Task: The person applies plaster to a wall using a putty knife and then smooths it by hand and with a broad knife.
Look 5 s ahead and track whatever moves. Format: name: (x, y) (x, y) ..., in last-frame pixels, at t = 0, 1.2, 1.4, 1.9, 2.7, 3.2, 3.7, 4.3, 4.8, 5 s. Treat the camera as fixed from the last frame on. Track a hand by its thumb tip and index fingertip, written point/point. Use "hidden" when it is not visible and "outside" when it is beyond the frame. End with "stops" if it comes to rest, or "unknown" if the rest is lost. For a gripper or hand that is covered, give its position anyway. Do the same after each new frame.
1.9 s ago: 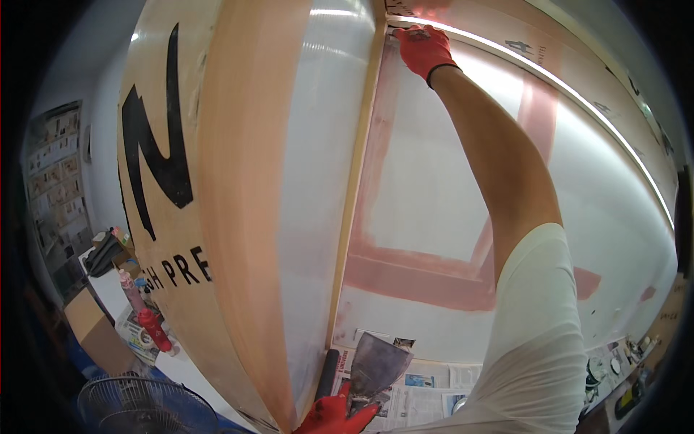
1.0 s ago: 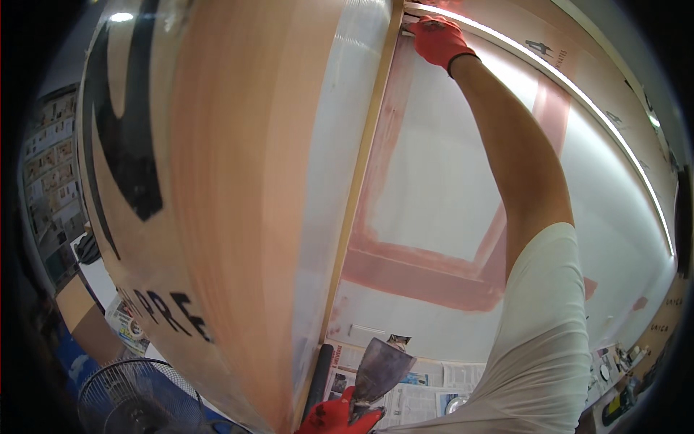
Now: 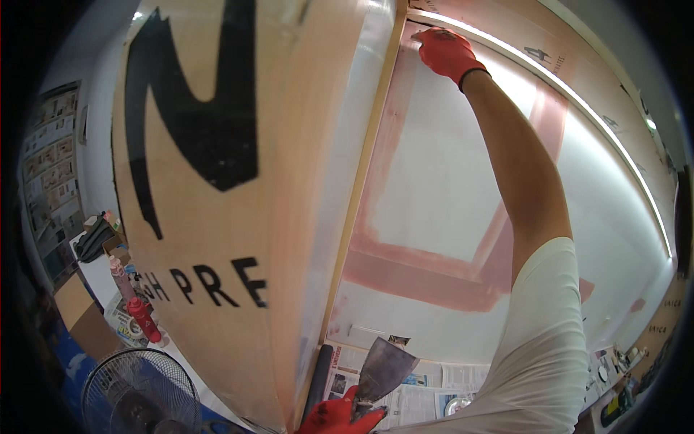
flat scraper with white grip: (418, 36) (396, 137) (397, 125) (405, 118) (424, 47) (403, 25) (383, 134) (379, 236) (374, 268) (372, 229)
left hand: (380, 414)/(355, 414) (375, 419)/(368, 409) (370, 424)/(370, 414) (359, 421)/(373, 411) (379, 413)/(361, 411) (368, 413)/(343, 417) (377, 416)/(356, 415) (354, 433)/(367, 419) (361, 431)/(346, 402) (375, 411)/(364, 400)
right hand: (425, 45)/(419, 38) (417, 149)/(404, 141) (415, 137)/(403, 126) (416, 130)/(413, 122) (439, 55)/(427, 46) (412, 42)/(412, 35) (401, 144)/(399, 140) (370, 254)/(368, 245) (355, 286)/(356, 281) (387, 241)/(382, 231)

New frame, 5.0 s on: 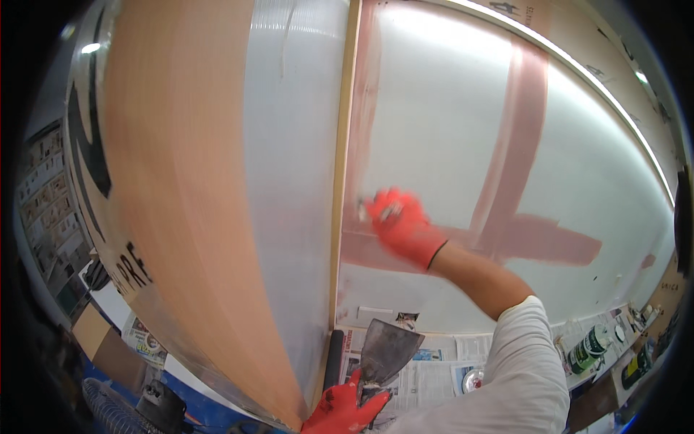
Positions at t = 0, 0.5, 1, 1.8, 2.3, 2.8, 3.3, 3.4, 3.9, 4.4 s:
broad metal putty knife: (386, 353) (385, 349) (383, 352) (379, 345) (377, 363) (393, 377) (363, 367) (354, 366) (364, 367) (365, 372)
flat scraper with white grip: (365, 208) (375, 3) (360, 76) (354, 255) (436, 360) (447, 368) (452, 273) (446, 197) (390, 13) (398, 174)
left hand: (383, 393)/(373, 382) (377, 394)/(354, 397) (380, 401)/(359, 397) (376, 397)/(366, 374) (366, 390)/(370, 392) (372, 392)/(375, 397) (350, 400)/(347, 392) (344, 404)/(341, 396) (358, 408)/(350, 409) (354, 417)/(347, 398)
right hand: (382, 219)/(376, 209) (380, 11)/(382, 8) (371, 84)/(374, 79) (363, 269)/(362, 261) (450, 377)/(443, 362) (452, 386)/(448, 368) (459, 300)/(460, 273) (460, 228)/(455, 200) (414, 25)/(391, 12) (401, 195)/(387, 190)

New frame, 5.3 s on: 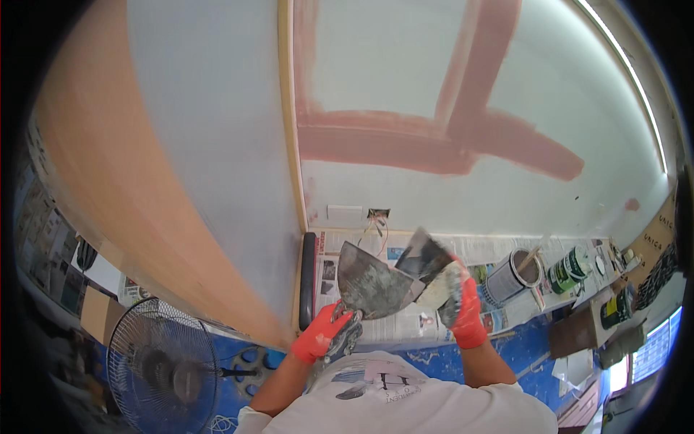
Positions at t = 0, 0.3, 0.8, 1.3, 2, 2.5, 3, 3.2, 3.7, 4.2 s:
broad metal putty knife: (371, 285) (369, 293) (362, 273) (424, 270) (473, 296) (476, 289) (482, 272) (473, 276) (455, 270) (462, 263)
flat scraper with white grip: (426, 264) (439, 272) (449, 279) (454, 275) (479, 265) (479, 266) (472, 287) (467, 297) (478, 271) (474, 261)
left hand: (341, 335)/(351, 310) (338, 325)/(351, 309) (354, 303)/(358, 303) (414, 321)/(422, 301) (452, 321)/(460, 303) (457, 314)/(465, 296) (466, 300)/(471, 280) (459, 303)/(464, 284) (442, 297)/(444, 277) (448, 296)/(454, 274)
right hand: (444, 281)/(435, 263) (455, 291)/(445, 273) (445, 295)/(447, 275) (464, 310)/(455, 296) (464, 296)/(461, 282) (469, 286)/(464, 280) (464, 282)/(453, 278) (466, 288)/(458, 290) (470, 293)/(481, 273) (474, 276)/(470, 265)

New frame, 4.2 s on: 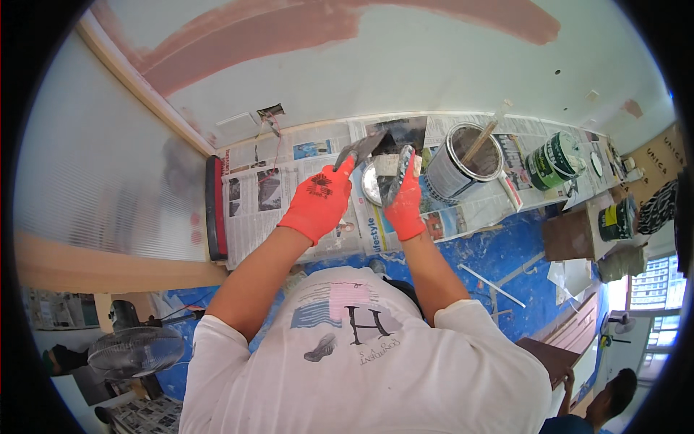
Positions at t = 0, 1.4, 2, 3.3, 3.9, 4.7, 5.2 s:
broad metal putty knife: (361, 149) (372, 123) (365, 122) (288, 157) (251, 190) (263, 188) (290, 221)
flat scraper with white grip: (398, 143) (386, 139) (375, 152) (342, 177) (248, 250) (263, 209) (339, 182)
left hand: (345, 196)/(352, 165) (350, 168)/(357, 141) (351, 163)/(351, 137) (274, 190)/(289, 186) (253, 222)/(271, 210) (270, 219)/(292, 208) (276, 225)/(295, 232)
right hand: (396, 164)/(398, 149) (376, 165)/(377, 148) (382, 173)/(378, 154) (341, 197)/(344, 174) (280, 262)/(250, 235) (290, 225)/(281, 190) (341, 186)/(340, 176)

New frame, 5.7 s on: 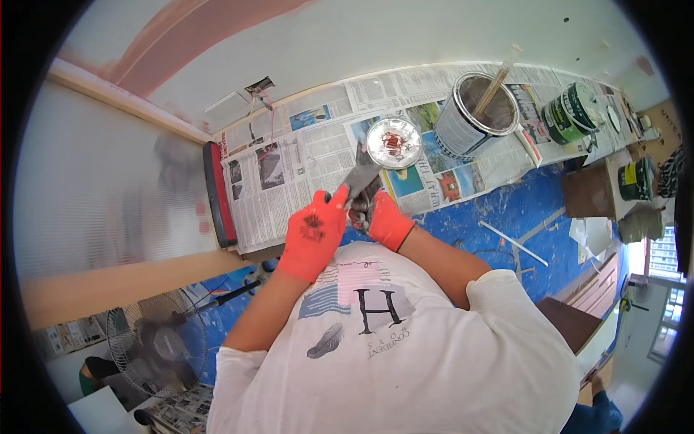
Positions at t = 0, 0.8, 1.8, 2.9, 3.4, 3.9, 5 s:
broad metal putty knife: (361, 179) (288, 184) (318, 157) (293, 161) (320, 163) (298, 161) (293, 144)
flat scraper with white grip: (363, 163) (320, 160) (343, 201) (362, 144) (333, 140) (344, 155) (292, 170)
left hand: (335, 211)/(339, 187) (294, 198)/(310, 212) (323, 200)/(312, 177) (276, 195)/(297, 194) (317, 204)/(306, 181) (302, 200)/(297, 196) (309, 189)/(303, 178)
right hand: (372, 173)/(361, 193) (329, 179)/(332, 161) (358, 181)/(352, 168) (370, 151)/(370, 156) (327, 161)/(331, 135) (332, 187)/(334, 156) (299, 192)/(300, 161)

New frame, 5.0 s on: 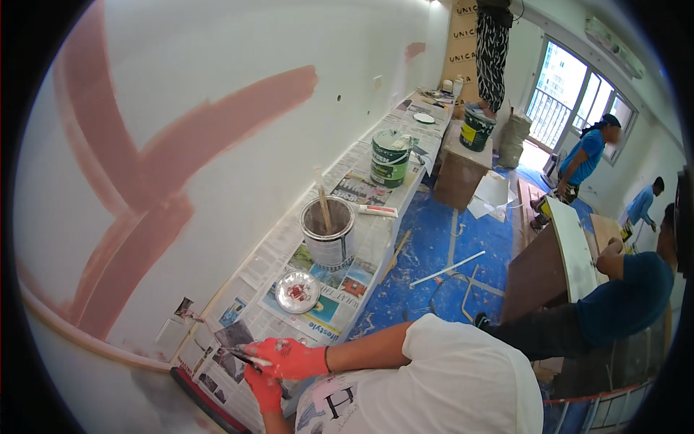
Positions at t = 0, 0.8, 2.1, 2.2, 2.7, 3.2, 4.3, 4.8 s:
broad metal putty knife: (235, 339) (347, 294) (417, 146) (417, 146) (417, 146) hidden hidden hidden
flat scraper with white grip: (248, 358) (359, 312) (411, 151) (411, 151) (411, 151) hidden hidden hidden
left hand: (269, 357)/(259, 354) (364, 312)/(364, 312) (437, 130)/(435, 137) (425, 125)/(424, 134) (391, 116)/(391, 123) (405, 127)/(400, 130) stops
right hand: (264, 363)/(249, 344) (388, 301)/(383, 296) (449, 134)/(444, 131) (448, 135)/(443, 132) (457, 113)/(456, 112) (440, 77)/(443, 75) (412, 49)/(416, 48) (407, 60)/(412, 59)

